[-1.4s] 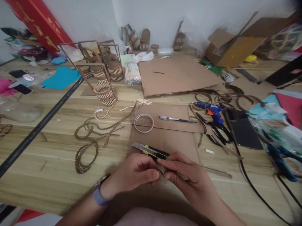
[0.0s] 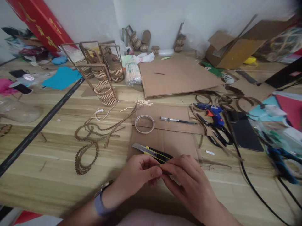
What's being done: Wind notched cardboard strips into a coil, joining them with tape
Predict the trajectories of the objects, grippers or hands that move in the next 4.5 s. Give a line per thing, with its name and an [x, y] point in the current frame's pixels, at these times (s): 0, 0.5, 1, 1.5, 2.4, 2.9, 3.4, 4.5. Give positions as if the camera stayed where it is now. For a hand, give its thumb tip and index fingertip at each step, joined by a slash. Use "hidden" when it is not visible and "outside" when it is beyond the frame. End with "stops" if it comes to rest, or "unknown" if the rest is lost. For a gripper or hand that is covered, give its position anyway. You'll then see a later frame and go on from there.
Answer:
notched cardboard strip coil: [161, 172] [162, 179] [164, 185] [162, 175] [162, 179] [163, 173] [163, 173] [160, 169]
left hand: [165, 170]/[160, 173] [165, 177]/[165, 178] [162, 185]/[167, 188] [170, 190]/[164, 177] [167, 194]/[168, 183] [170, 186]/[168, 171] [170, 185]/[169, 173] [165, 178]/[166, 164]
right hand: [164, 172]/[160, 169] [165, 181]/[160, 174] [167, 192]/[161, 179] [168, 183]/[159, 176] [168, 180]/[163, 177] [171, 174]/[164, 174] unknown

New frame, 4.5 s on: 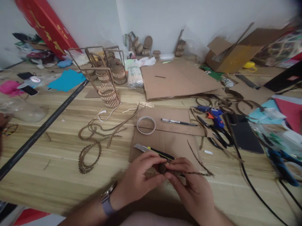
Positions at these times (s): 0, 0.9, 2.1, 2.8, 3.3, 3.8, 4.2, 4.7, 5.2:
notched cardboard strip coil: [162, 168] [154, 156] [167, 200] [165, 192] [165, 190] [168, 188] [166, 184] [163, 168] [163, 167]
white tape roll: [146, 126] [149, 124] [154, 164] [151, 160] [149, 160] [151, 158] [153, 154] [171, 134] [171, 134]
small piece of white tape with backing: hidden hidden hidden hidden [164, 159] [180, 138] [157, 151] [172, 148] [172, 163]
left hand: [166, 177]/[168, 163] [156, 162]/[158, 152] [176, 221]/[174, 204] [170, 207]/[170, 191] [167, 202]/[167, 187] [169, 204]/[169, 187] [169, 198]/[169, 185] [168, 175]/[167, 162] [167, 174]/[166, 162]
right hand: [168, 170]/[166, 169] [154, 134]/[153, 137] [162, 147]/[155, 148] [174, 149]/[166, 145] [168, 156]/[165, 160] [182, 145]/[176, 141] [171, 161]/[153, 154] [175, 152]/[171, 148] [173, 165]/[172, 162]

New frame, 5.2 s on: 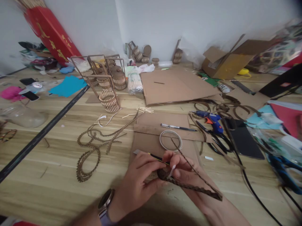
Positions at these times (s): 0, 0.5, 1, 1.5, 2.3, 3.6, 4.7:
notched cardboard strip coil: [163, 175] [162, 176] [161, 176] [161, 177] [162, 175] [160, 173] [158, 167]
small piece of white tape with backing: [172, 170] [168, 168] [165, 168] [166, 168] [163, 169] [163, 171] [160, 161]
left hand: [167, 182]/[166, 170] [167, 183]/[166, 170] [163, 180]/[165, 172] [161, 180]/[165, 171] [159, 178]/[162, 181] [162, 173]/[150, 171] [160, 167]/[158, 160]
right hand: [173, 172]/[172, 169] [166, 176]/[168, 169] [165, 174]/[165, 167] [164, 176]/[163, 161] [163, 180]/[163, 178] [164, 175]/[153, 167] [162, 165]/[158, 166]

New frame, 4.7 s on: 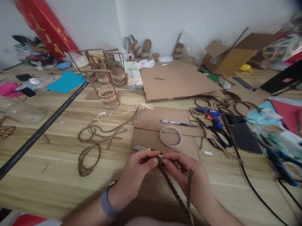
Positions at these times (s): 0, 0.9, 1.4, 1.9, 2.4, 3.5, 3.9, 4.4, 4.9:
notched cardboard strip coil: [159, 161] [160, 162] [158, 159] [161, 162] [164, 169] [155, 157] [159, 161] [165, 172] [168, 179]
small piece of white tape with backing: [161, 155] [162, 158] [160, 156] [162, 157] [168, 154] [223, 156] stops
left hand: [161, 161]/[159, 154] [163, 161]/[160, 155] [162, 159]/[159, 152] [163, 161]/[160, 154] [166, 168]/[160, 147] [155, 153]/[149, 146] [161, 160]/[154, 152] [167, 172]/[157, 164] [160, 177]/[158, 181]
right hand: [163, 159]/[159, 161] [166, 157]/[162, 162] [166, 160]/[161, 162] [169, 160]/[166, 166] [175, 151]/[174, 156] [164, 170]/[161, 172] [168, 167]/[169, 170] [168, 171]/[169, 172] [164, 180]/[170, 174]

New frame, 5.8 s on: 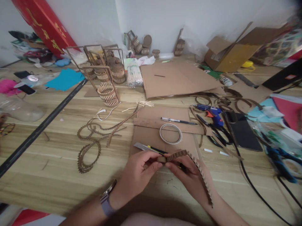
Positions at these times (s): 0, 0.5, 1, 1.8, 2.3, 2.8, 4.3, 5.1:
left hand: [161, 162]/[164, 161] [159, 165]/[163, 162] [156, 166]/[165, 165] [157, 165]/[162, 165] [161, 162]/[165, 158] [154, 163]/[161, 162] [155, 167]/[161, 168] [166, 169]/[169, 157]
right hand: [166, 161]/[165, 163] [169, 163]/[166, 165] [169, 167]/[160, 163] [168, 163]/[163, 162] [169, 162]/[166, 163] [169, 164]/[162, 160] [168, 163]/[162, 164] [162, 164]/[169, 171]

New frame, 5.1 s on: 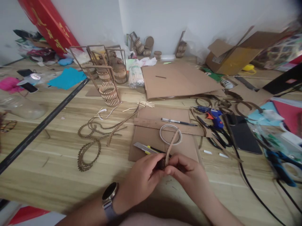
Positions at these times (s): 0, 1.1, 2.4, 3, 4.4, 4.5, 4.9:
notched cardboard strip coil: [162, 163] [161, 165] [158, 163] [156, 157] [149, 151] [150, 154] [152, 153]
white tape roll: [171, 135] [171, 135] [171, 135] [170, 134] [152, 150] [153, 151] [155, 153]
left hand: [166, 169]/[168, 158] [168, 172]/[171, 159] [165, 168]/[169, 162] [158, 161]/[162, 154] [148, 156]/[157, 147] [150, 158]/[159, 149] [152, 158]/[160, 149]
right hand: [162, 163]/[169, 171] [163, 160]/[166, 164] [165, 163]/[163, 171] [175, 144]/[171, 142] [177, 151]/[172, 148] [173, 154]/[167, 152] [174, 157]/[174, 163]

